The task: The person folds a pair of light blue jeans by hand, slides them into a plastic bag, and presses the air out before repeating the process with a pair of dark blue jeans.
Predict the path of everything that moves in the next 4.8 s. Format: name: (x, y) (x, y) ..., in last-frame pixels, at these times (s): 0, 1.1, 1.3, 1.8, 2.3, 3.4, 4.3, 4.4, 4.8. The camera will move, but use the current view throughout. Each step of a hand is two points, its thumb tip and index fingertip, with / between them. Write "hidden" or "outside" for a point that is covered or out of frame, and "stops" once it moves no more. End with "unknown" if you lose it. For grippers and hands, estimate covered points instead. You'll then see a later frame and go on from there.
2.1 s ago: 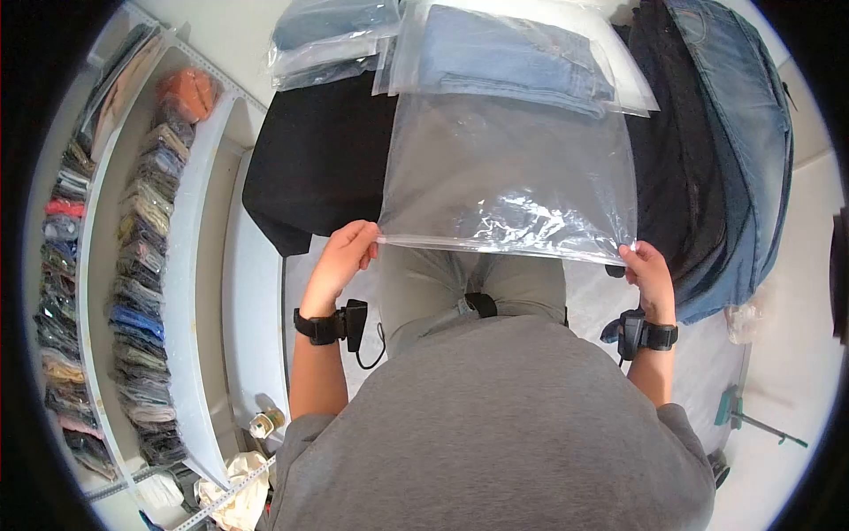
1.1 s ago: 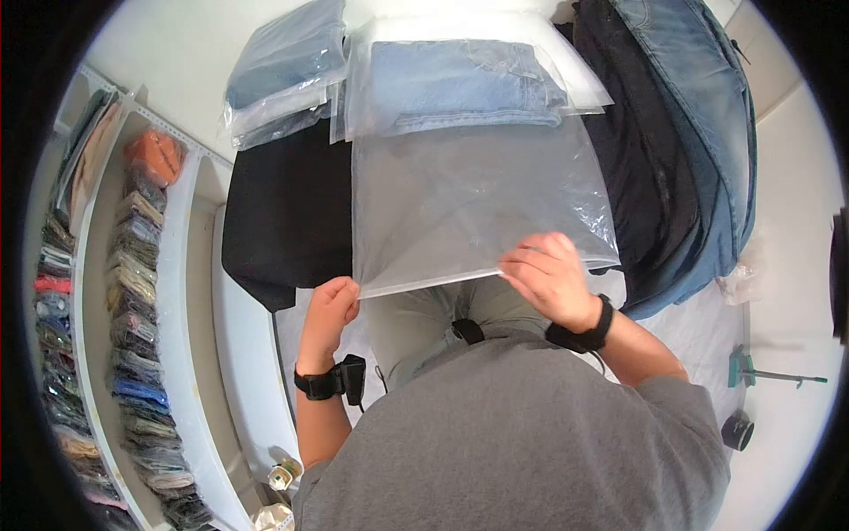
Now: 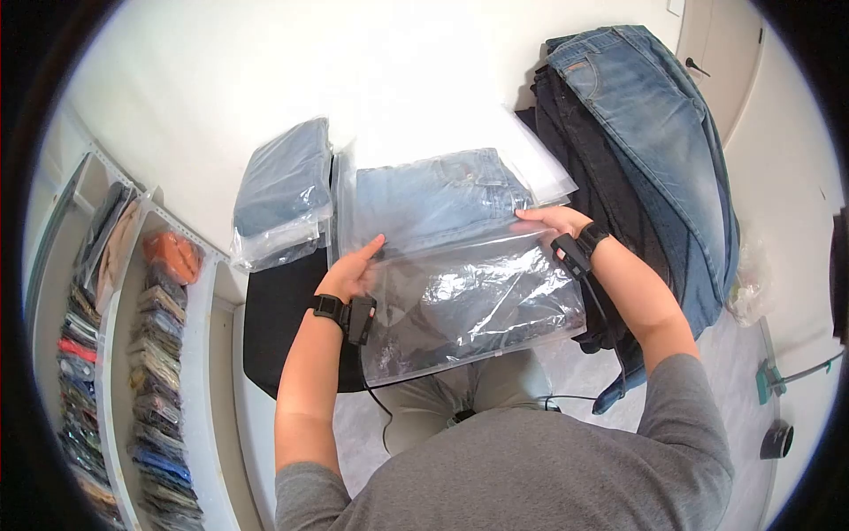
clear plastic bag with light blue jeans: (454, 250) (467, 311) (465, 309) (459, 301) (453, 264) (456, 261) (457, 271) (455, 270) (453, 265)
left hand: (380, 237)/(377, 257) (368, 393)/(359, 362) (328, 381)/(328, 346) (375, 369)/(385, 351) (344, 287)/(369, 311) (336, 295)/(352, 310) (347, 304)/(353, 317) (343, 291)/(338, 293) (443, 303)/(445, 256)
right hand: (518, 212)/(516, 225) (588, 343)/(584, 320) (612, 312)/(601, 292) (570, 306)/(562, 301) (575, 263)/(571, 281) (577, 271)/(567, 274) (469, 307)/(463, 277) (474, 291)/(466, 261) (479, 282)/(471, 250)

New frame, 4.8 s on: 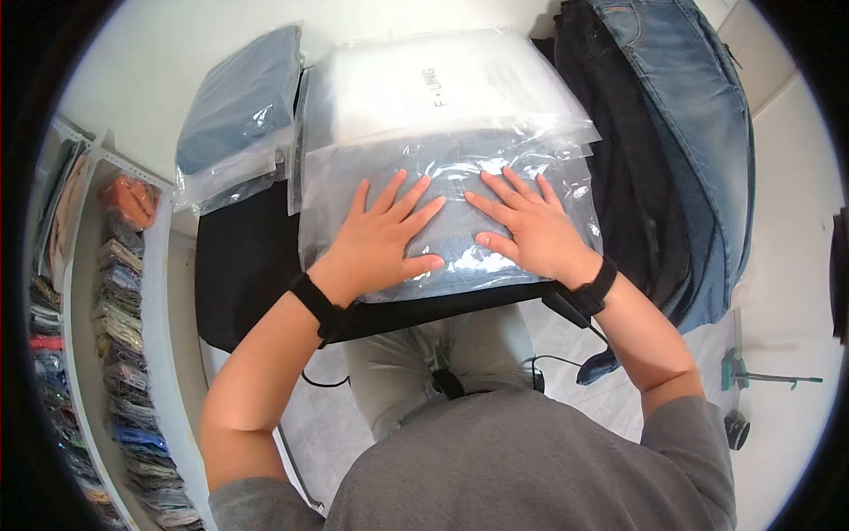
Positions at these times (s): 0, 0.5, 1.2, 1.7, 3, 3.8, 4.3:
clear plastic bag with light blue jeans: (448, 215) (448, 214) (443, 203) (436, 202) (456, 203) stops
left hand: (432, 263)/(439, 203) (432, 261)/(438, 207) (393, 241)/(417, 188) (394, 239)/(414, 186) (385, 225)/(390, 172) unknown
right hand: (481, 241)/(474, 198) (479, 237)/(473, 201) (493, 223)/(473, 184) (486, 212)/(466, 180) (564, 181)/(561, 155) (461, 124)/(462, 118) (565, 115)/(561, 101)

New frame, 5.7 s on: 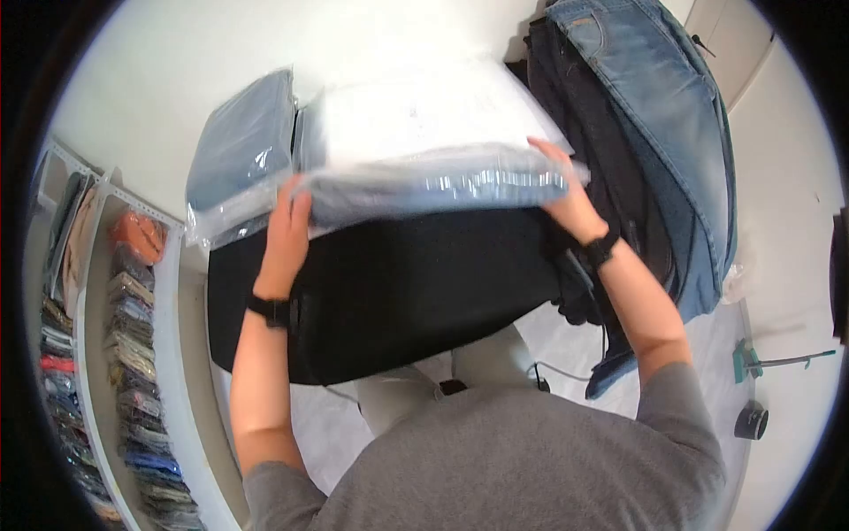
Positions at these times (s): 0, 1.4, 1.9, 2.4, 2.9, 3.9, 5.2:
clear plastic bag with light blue jeans: (435, 183) (433, 267) (434, 269) (441, 279) (439, 284) (434, 281) (337, 226)
left hand: (304, 194)/(303, 177) (342, 309)/(328, 325) (341, 314)/(359, 310) (350, 326)/(356, 320) (355, 334)/(366, 330) (307, 265)/(314, 258) (278, 309)/(272, 274)
right hand: (525, 187)/(532, 143) (537, 252)/(549, 259) (567, 284)/(547, 274) (566, 291)/(558, 284) (548, 291)/(549, 291) (526, 303)/(515, 308) (478, 182)/(455, 180)

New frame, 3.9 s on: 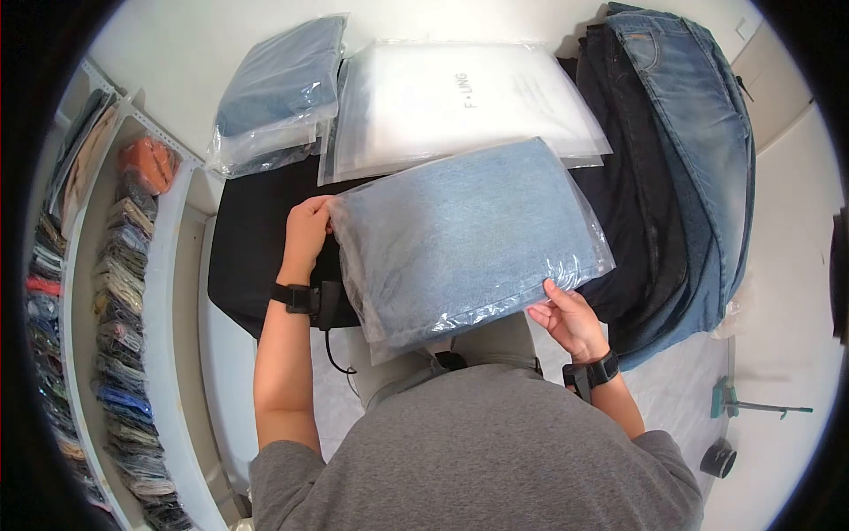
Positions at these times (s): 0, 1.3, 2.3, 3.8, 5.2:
clear plastic bag with light blue jeans: (467, 242) (415, 158) (273, 71) stops
faded dark blue jeans: (700, 146) (700, 146) (700, 146) (700, 146) (761, 150)
left hand: (334, 205)/(341, 200) (312, 233)/(309, 197) (264, 80)/(271, 76) (321, 155)/(318, 136) (435, 241)/(441, 234)
right hand: (550, 281)/(537, 286) (553, 144)/(524, 140) (318, 64)/(340, 59) (384, 77)/(393, 44) (757, 110)/(750, 113)

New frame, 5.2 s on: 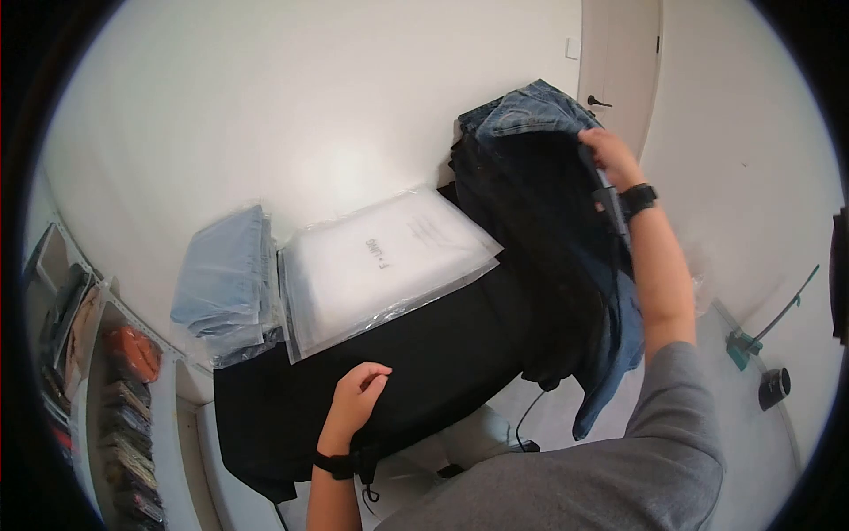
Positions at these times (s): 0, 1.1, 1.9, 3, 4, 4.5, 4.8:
faded dark blue jeans: (584, 173) (568, 306) (695, 350) (724, 393) (677, 433) (660, 426) (650, 426)
left hand: (384, 379)/(387, 373) (506, 341)/(507, 337) (642, 329)/(635, 282) (695, 304)/(690, 257) (721, 346)/(727, 347) (724, 352)/(732, 334) (713, 355)/(722, 338)
right hand: (582, 134)/(579, 141) (538, 183)/(540, 181) unknown

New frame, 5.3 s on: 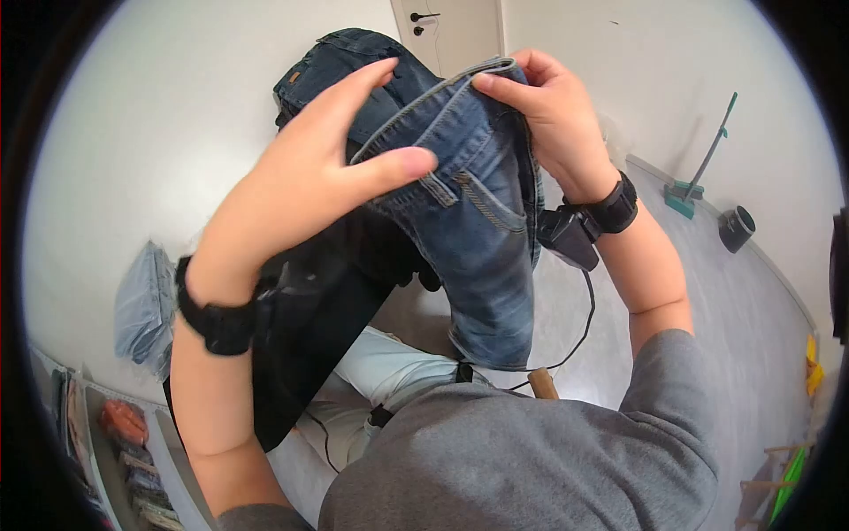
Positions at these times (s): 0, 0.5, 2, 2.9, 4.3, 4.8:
faded dark blue jeans: (471, 206) (561, 237) (487, 250) (455, 256) (252, 303) (293, 279)
left hand: (416, 150)/(392, 73) (615, 186)/(604, 143) (476, 167)/(490, 153) (255, 84)/(256, 69) (149, 411)/(142, 415) (232, 448)/(215, 411)
right hand: (479, 80)/(493, 81) (641, 128)/(646, 123) (534, 317)/(533, 307) (550, 325)/(554, 318) (327, 144)/(319, 130) (429, 98)/(450, 100)

